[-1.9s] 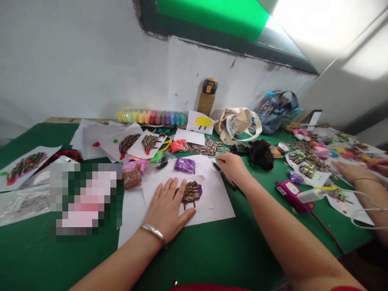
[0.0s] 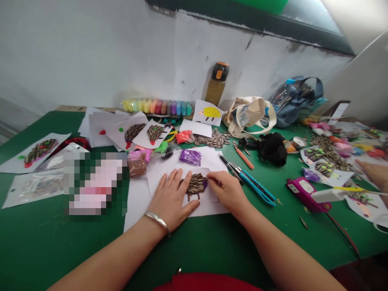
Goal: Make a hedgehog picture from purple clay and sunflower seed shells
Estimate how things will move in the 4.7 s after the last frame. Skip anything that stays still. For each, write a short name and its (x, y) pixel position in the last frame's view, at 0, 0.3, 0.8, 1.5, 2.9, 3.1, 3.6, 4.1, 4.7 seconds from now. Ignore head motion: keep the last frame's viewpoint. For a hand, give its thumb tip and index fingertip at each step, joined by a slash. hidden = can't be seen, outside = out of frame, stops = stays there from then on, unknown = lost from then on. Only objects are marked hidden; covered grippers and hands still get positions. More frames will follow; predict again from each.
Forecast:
right hand: (210, 180)/(205, 179) (210, 179)/(205, 180) (211, 179)/(207, 184) (206, 183)/(203, 187) (208, 182)/(204, 186) (208, 182)/(205, 185) (216, 168)/(211, 172) (248, 150)/(246, 153) (218, 177)/(214, 175)

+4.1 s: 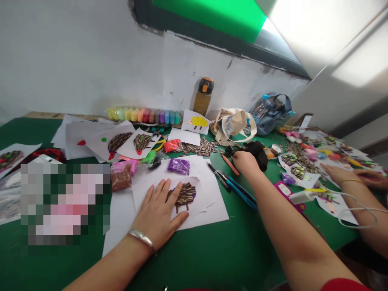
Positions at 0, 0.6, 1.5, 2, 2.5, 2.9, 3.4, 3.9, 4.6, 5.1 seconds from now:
sunflower seed shell: hidden (204, 188) (195, 196) (195, 197) (194, 196) hidden hidden hidden hidden hidden
right hand: (234, 158)/(233, 161) (207, 186)/(203, 185) (198, 196)/(195, 198) (199, 196)/(197, 200) (197, 195)/(196, 199) (200, 190)/(195, 187) (188, 198)/(186, 180) (189, 197)/(187, 179) (192, 178)/(185, 180) (194, 178)/(191, 182)

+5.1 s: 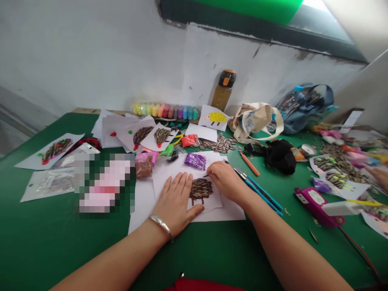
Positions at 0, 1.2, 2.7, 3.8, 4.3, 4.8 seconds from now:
large white backing sheet: (192, 186) (192, 186) (192, 186) (191, 200) stops
left hand: (201, 204)/(192, 177) (201, 204)/(194, 178) (201, 204)/(194, 176) (179, 179)/(179, 166) (174, 183)/(177, 176) (176, 196)/(179, 189)
right hand: (210, 172)/(206, 176) (205, 176)/(202, 178) (219, 195)/(209, 189) (213, 183)/(207, 182) stops

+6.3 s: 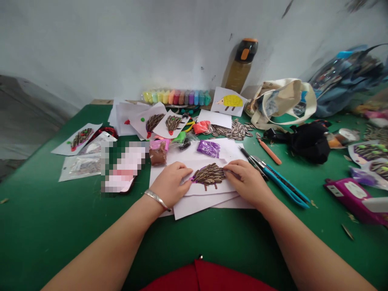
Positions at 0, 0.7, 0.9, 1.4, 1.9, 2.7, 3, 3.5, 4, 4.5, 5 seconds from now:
left hand: (191, 180)/(194, 174) (193, 180)/(194, 175) (192, 177)/(194, 174) (196, 179)/(196, 168) (198, 187)/(196, 170) (199, 189)/(196, 170) (198, 187)/(196, 169) (184, 175)/(188, 167) (184, 176)/(187, 171) (188, 178)/(188, 173) (188, 176)/(190, 168)
right hand: (227, 172)/(221, 171) (227, 173)/(221, 172) (228, 172)/(221, 171) (228, 172)/(220, 170) (228, 170)/(221, 168) (227, 171)/(221, 169) (228, 170)/(221, 169) (228, 170)/(221, 169) (231, 166)/(225, 160) (229, 164)/(224, 165) (227, 163)/(223, 164)

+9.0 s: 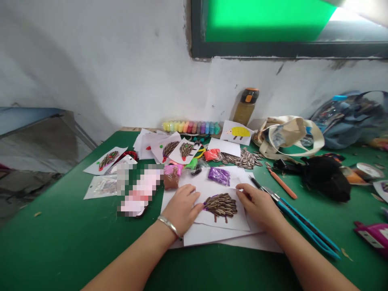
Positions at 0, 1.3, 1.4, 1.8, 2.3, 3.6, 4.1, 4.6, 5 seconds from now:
left hand: (201, 203)/(202, 199) (202, 203)/(202, 198) (201, 203)/(202, 197) (201, 200)/(201, 194) (203, 199)/(200, 189) (201, 197)/(200, 186) (203, 198)/(202, 188) stops

